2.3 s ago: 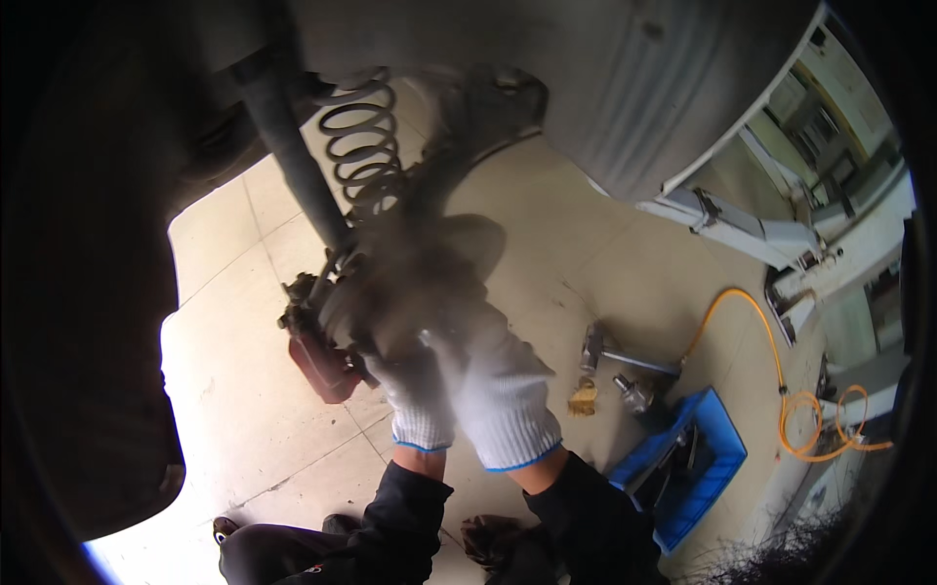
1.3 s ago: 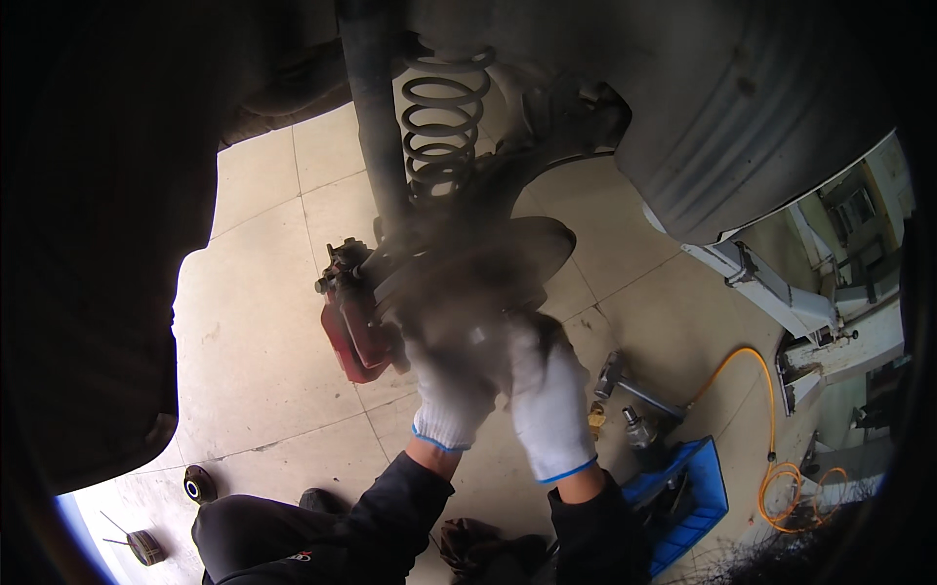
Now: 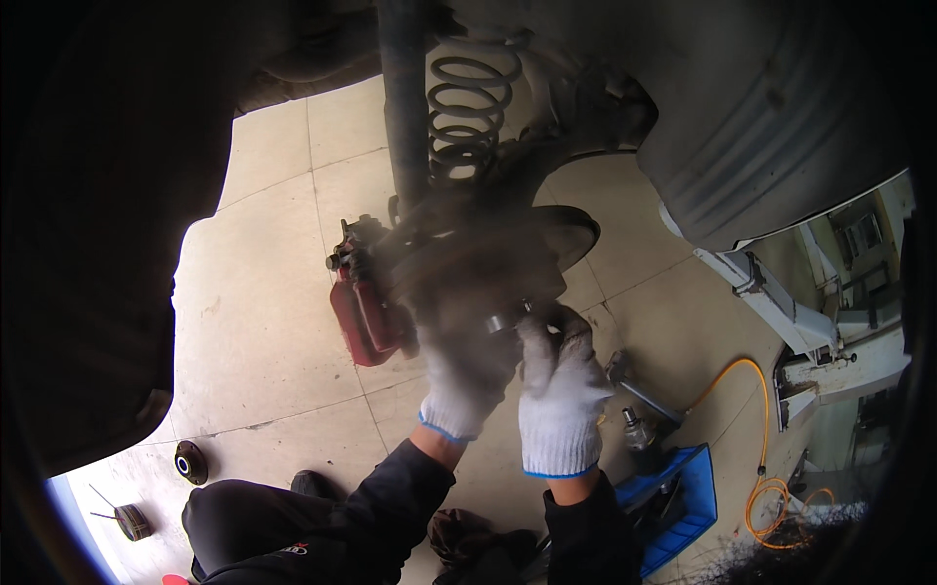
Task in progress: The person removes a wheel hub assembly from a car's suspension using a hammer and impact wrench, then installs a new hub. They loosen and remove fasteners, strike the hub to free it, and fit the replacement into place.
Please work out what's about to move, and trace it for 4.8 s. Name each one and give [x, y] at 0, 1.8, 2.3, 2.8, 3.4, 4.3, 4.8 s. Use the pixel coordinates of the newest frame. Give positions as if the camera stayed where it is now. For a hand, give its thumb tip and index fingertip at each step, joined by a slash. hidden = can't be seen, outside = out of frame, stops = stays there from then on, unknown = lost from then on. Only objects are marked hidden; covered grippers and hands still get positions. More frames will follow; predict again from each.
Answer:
left hand: [406, 299]/[465, 267] [512, 341]/[513, 310] [464, 279]/[488, 269] [514, 325]/[512, 299] [512, 326]/[502, 309] [522, 334]/[515, 309] [523, 352]/[518, 310]
right hand: [528, 341]/[546, 313] [525, 333]/[538, 323] [506, 307]/[519, 308] [529, 316]/[533, 328] [536, 317]/[550, 333] [541, 312]/[545, 332] [533, 313]/[541, 329]

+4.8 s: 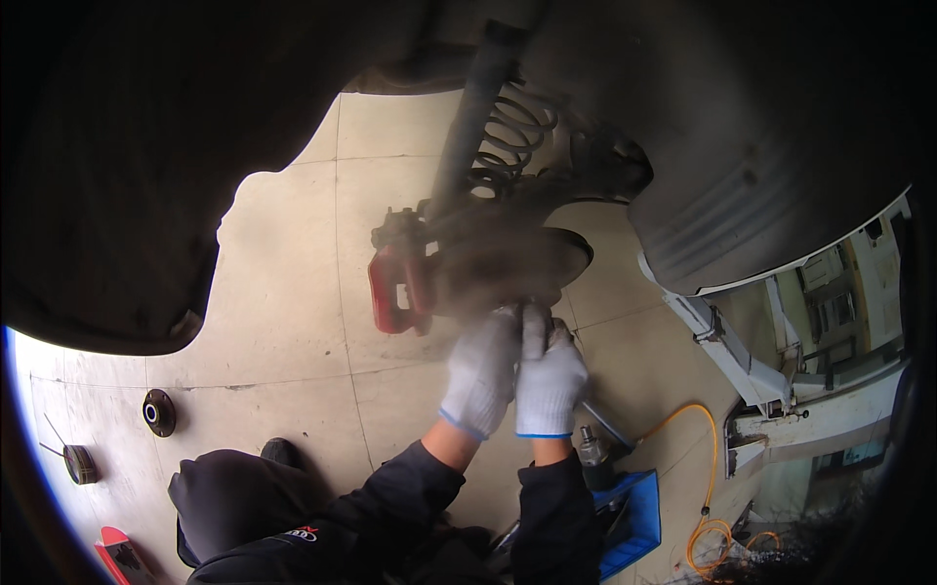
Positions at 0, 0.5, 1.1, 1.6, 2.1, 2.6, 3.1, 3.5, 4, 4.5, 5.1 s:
left hand: [516, 345]/[518, 310] [480, 351]/[470, 340] [441, 293]/[491, 278] [496, 313]/[501, 289] [501, 325]/[497, 299] [501, 425]/[511, 406] [479, 406]/[487, 404] [488, 410]/[496, 407] [504, 420]/[513, 413] [513, 421]/[523, 410] [531, 404]/[536, 406]
right hand: [534, 310]/[532, 330] [543, 306]/[523, 334] [522, 305]/[538, 321] [550, 299]/[520, 329] [539, 299]/[512, 317] [508, 427]/[524, 431] [576, 531]/[582, 530] [578, 530]/[580, 534] [581, 519]/[583, 525] [592, 549]/[604, 538] [538, 430]/[555, 410]

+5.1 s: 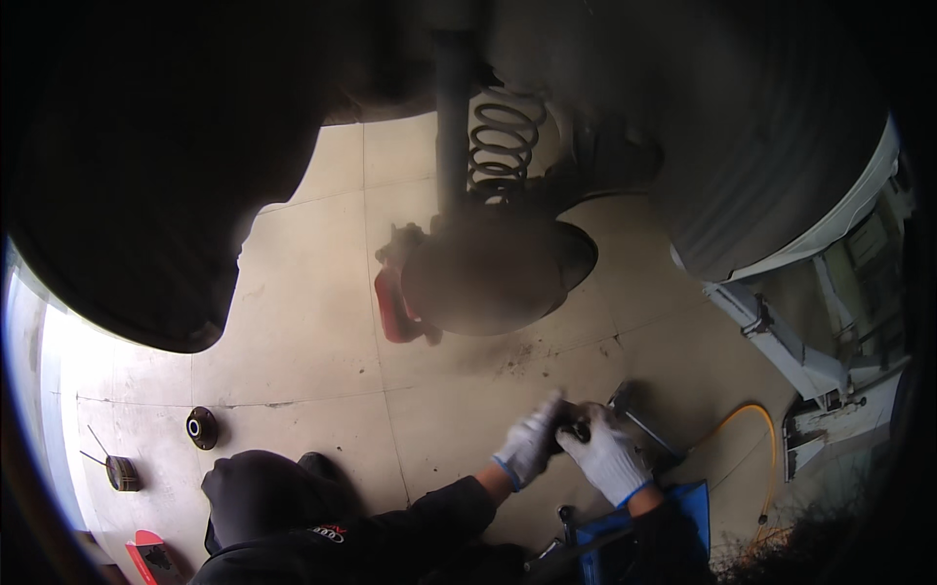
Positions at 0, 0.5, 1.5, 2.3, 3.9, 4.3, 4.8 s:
steel wheel bolt: [577, 429] [558, 335] [541, 322] [537, 322] [538, 323] stops
left hand: [561, 414]/[569, 416] [482, 375]/[504, 382] [479, 374]/[496, 378] [483, 382]/[498, 381] [491, 400]/[498, 388] [487, 386]/[501, 384] [494, 387]/[503, 379]
right hand: [566, 441]/[587, 419] [569, 341]/[575, 324] [552, 328]/[545, 333] [552, 326]/[548, 341] [553, 320]/[546, 331] [548, 321]/[547, 334] [546, 335]/[532, 356]

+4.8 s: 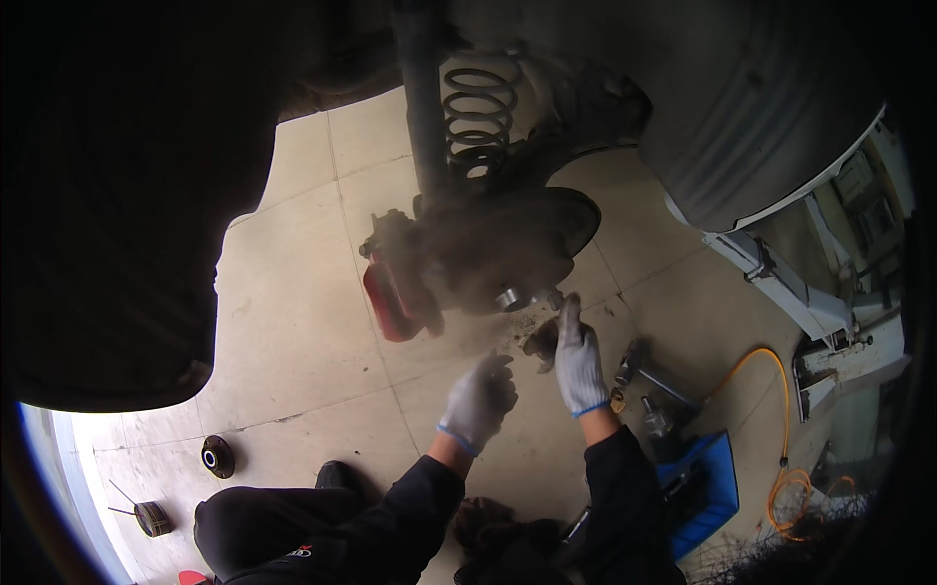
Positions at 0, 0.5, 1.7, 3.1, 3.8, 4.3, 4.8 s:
steel wheel bolt: hidden [506, 356] [517, 317] stops
left hand: [505, 368]/[513, 358] [520, 366]/[512, 344] [471, 342]/[489, 351] [480, 365]/[478, 354] [468, 344]/[487, 352] [484, 365]/[481, 355] [488, 375]/[489, 348]
right hand: [553, 308]/[540, 330] [506, 393]/[511, 364] [515, 336]/[527, 324] [524, 315]/[501, 328] [502, 324]/[508, 329] [501, 327]/[516, 332] [502, 324]/[519, 329]

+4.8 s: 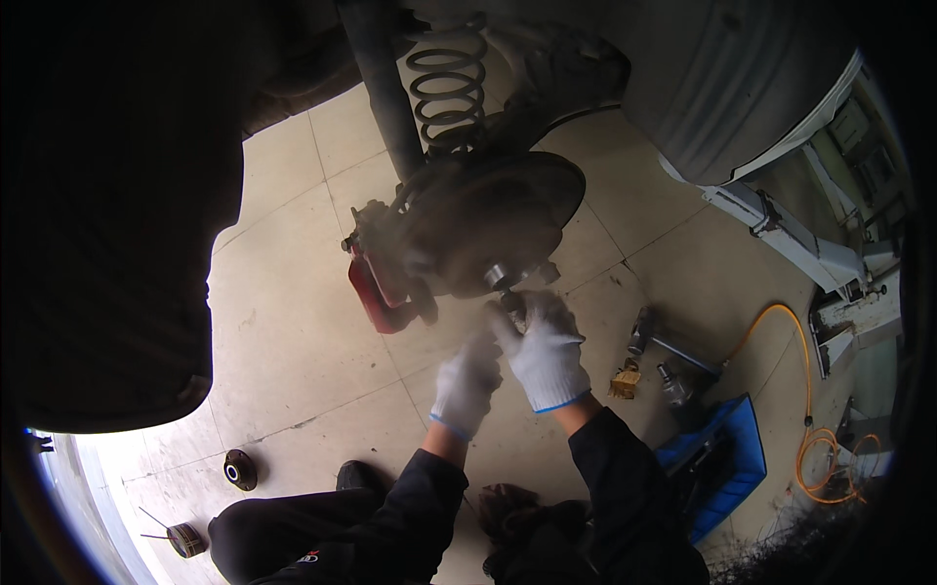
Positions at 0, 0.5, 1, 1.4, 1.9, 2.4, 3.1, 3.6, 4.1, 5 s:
dirty brown rag: [507, 506] [507, 506] [507, 506] [507, 506] [507, 506] [507, 506] [513, 505] [554, 437] stops
ratchet wrench with black handle: hidden hidden hidden hidden hidden hidden hidden hidden [599, 499] [575, 416]
left hand: [493, 358]/[491, 331] [490, 353]/[487, 339] [470, 344]/[483, 338] [457, 330]/[482, 327] [476, 367]/[474, 339] [455, 345]/[470, 340] [509, 482]/[517, 463] [557, 406]/[556, 388] [548, 383]/[545, 377] [582, 420]/[584, 383]
right hand: [497, 304]/[517, 307] [505, 300]/[509, 316] [491, 318]/[515, 295] [482, 298]/[502, 300] [483, 293]/[493, 306] [499, 278]/[493, 311] [757, 464]/[756, 476] [617, 463]/[619, 453] [596, 468]/[603, 461] [555, 427]/[572, 414]

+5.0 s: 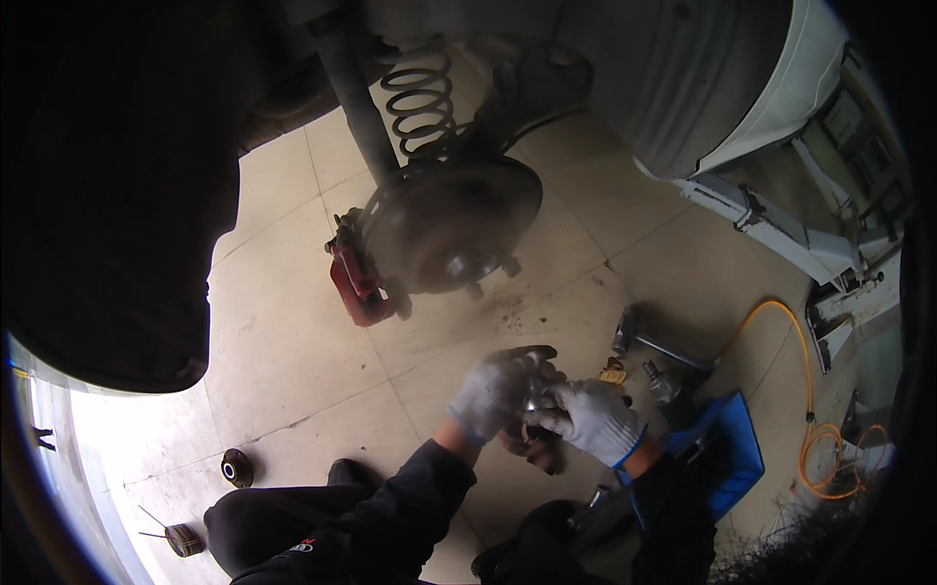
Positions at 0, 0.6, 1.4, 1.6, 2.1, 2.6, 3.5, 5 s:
chrome bit socket: [533, 398] [538, 394] [513, 373] [516, 365] [512, 266] [504, 260] [505, 265] [725, 480]
ratchet wrench with black handle: [550, 409] [556, 401] [531, 381] [600, 348] [559, 278] [555, 251] [562, 255] [722, 521]
left hand: [557, 413]/[558, 377] [537, 368]/[547, 355] [518, 363]/[525, 334] [502, 334]/[508, 320] [467, 312]/[485, 311] [443, 308]/[450, 301] [439, 302]/[433, 297] [546, 373]/[537, 370]
right hand: [530, 419]/[550, 409] [527, 413]/[546, 401] [515, 402]/[523, 385] [524, 388]/[546, 358] [496, 301]/[531, 298] [493, 276]/[521, 275] [486, 279]/[511, 271] [712, 484]/[721, 492]

